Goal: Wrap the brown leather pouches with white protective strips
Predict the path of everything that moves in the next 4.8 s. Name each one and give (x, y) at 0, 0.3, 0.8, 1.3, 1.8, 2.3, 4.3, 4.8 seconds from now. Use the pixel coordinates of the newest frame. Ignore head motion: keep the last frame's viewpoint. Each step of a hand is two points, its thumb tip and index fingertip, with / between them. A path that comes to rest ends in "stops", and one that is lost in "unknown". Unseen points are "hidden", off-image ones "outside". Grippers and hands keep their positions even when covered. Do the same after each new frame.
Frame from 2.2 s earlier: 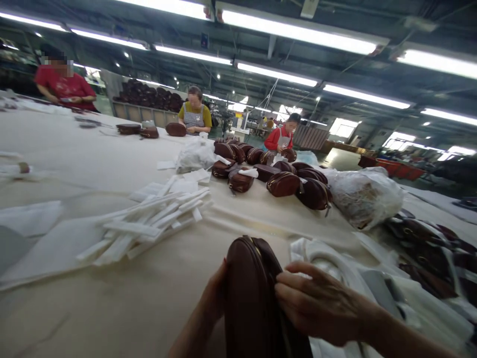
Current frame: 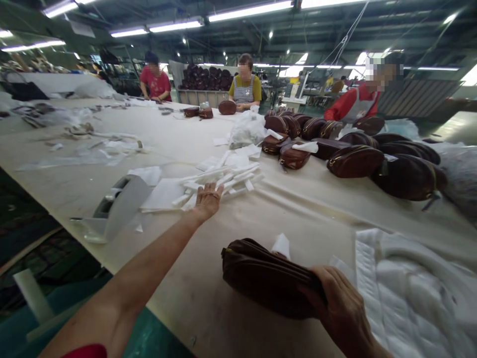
brown leather pouch: (272, 280) (272, 278) (266, 307) (261, 296) (227, 270) (245, 286) hidden (277, 263)
narrow white foam strip: hidden hidden (205, 192) (205, 192) (196, 188) (242, 246) hidden (292, 249)
left hand: (216, 195)/(224, 190) (208, 193)/(215, 189) (282, 287)/(260, 275) (263, 294)/(261, 280) (265, 277)/(258, 278) (251, 296)/(258, 290) unknown
right hand: (304, 284)/(306, 273) (304, 285)/(307, 275) (270, 342)/(271, 303) (262, 235)/(256, 233) (217, 214)/(209, 209) (302, 273)/(300, 256) outside (363, 266)/(361, 265)

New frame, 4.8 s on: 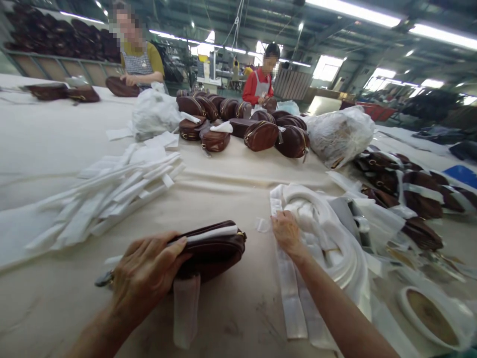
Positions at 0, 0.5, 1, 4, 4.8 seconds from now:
brown leather pouch: (190, 259) (189, 258) (215, 292) (221, 268) (228, 266)
narrow white foam strip: (198, 238) (193, 240) (223, 255) (211, 216) hidden
long translucent white wrapping strip: (285, 268) (279, 265) (229, 227) hidden (223, 219)
left hand: (183, 249)/(186, 242) (185, 250)/(187, 246) (216, 270)/(223, 246) (233, 231)/(230, 231) (230, 229)/(222, 233)
right hand: (274, 217)/(273, 217) (272, 211)/(271, 212) (244, 234)/(243, 231) (261, 319)/(269, 331) (222, 210)/(224, 218)

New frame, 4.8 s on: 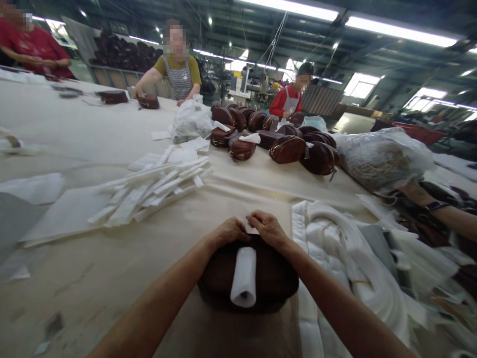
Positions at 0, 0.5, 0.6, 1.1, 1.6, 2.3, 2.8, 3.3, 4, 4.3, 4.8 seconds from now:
narrow white foam strip: hidden hidden hidden hidden hidden (212, 237) (213, 235) hidden hidden hidden (233, 237)
long translucent white wrapping strip: (252, 226) (254, 209) (251, 211) (251, 227) (251, 250) (252, 251) (250, 249) (252, 256) (255, 255) (255, 260) (248, 259)
right hand: (248, 217)/(249, 225) (254, 240)/(256, 233) (254, 244)/(253, 238) (259, 306)/(249, 280) (250, 302)/(234, 279) (250, 296)/(227, 288) (224, 291)/(215, 276) (252, 297)/(225, 288) (262, 297)/(243, 288) (264, 297)/(244, 289) (268, 297)/(243, 283)

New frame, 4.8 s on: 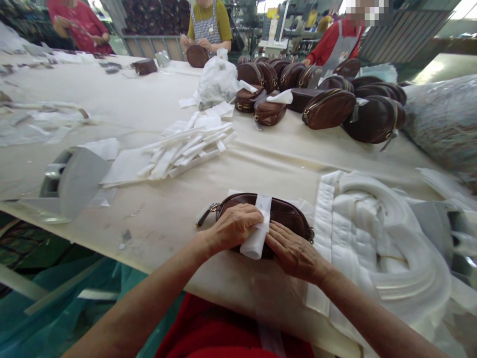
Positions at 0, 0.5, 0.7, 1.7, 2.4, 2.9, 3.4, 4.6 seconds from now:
long translucent white wrapping strip: (263, 214) (263, 215) (262, 214) (261, 217) (261, 224) stops
left hand: (253, 225)/(261, 229) (242, 246)/(264, 233) (245, 241)/(262, 234) (243, 246)/(259, 239) (252, 255)/(263, 240) (250, 254)/(262, 244) (267, 269)/(263, 249) (263, 260)/(266, 247)
right hand: (279, 248)/(257, 232) (279, 250)/(265, 231) (279, 250)/(262, 230) (280, 258)/(259, 234) (271, 257)/(263, 234) stops

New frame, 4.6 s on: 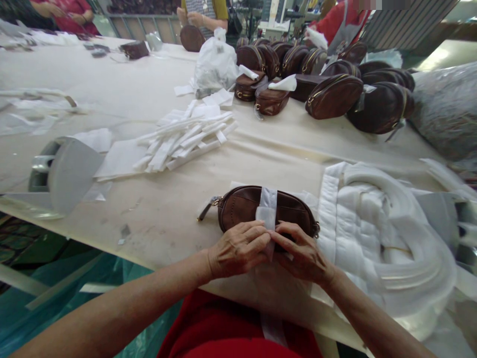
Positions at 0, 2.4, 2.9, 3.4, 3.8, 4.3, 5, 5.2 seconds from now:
long translucent white wrapping strip: (268, 219) hidden (274, 244) (268, 254) (268, 244) (269, 235) (270, 235) (269, 238)
flat white foam strip: hidden hidden hidden hidden (298, 273) (285, 251) (282, 250) (279, 248)

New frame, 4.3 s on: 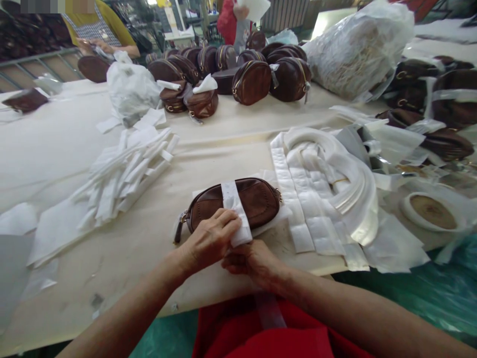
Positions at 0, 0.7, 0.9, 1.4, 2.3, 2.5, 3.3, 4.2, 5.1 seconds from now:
long translucent white wrapping strip: (238, 224) (239, 223) (240, 227) (244, 244) (242, 250) (244, 252) (232, 236) (226, 202) (228, 192)
left hand: (227, 231)/(242, 227) (232, 236)/(244, 224) (230, 237)/(243, 226) (232, 239)/(242, 227) (239, 241)/(241, 240) (238, 240)/(242, 239) (231, 247)/(240, 236) (231, 227)/(227, 207) (239, 219)/(239, 205)
right hand: (227, 249)/(229, 252) (245, 241)/(245, 246) (254, 249)/(251, 251) (265, 297)/(254, 295) (263, 305)/(249, 306) (262, 301)/(250, 305) (241, 266)/(222, 271) (227, 196)/(228, 202) (228, 187)/(234, 195)

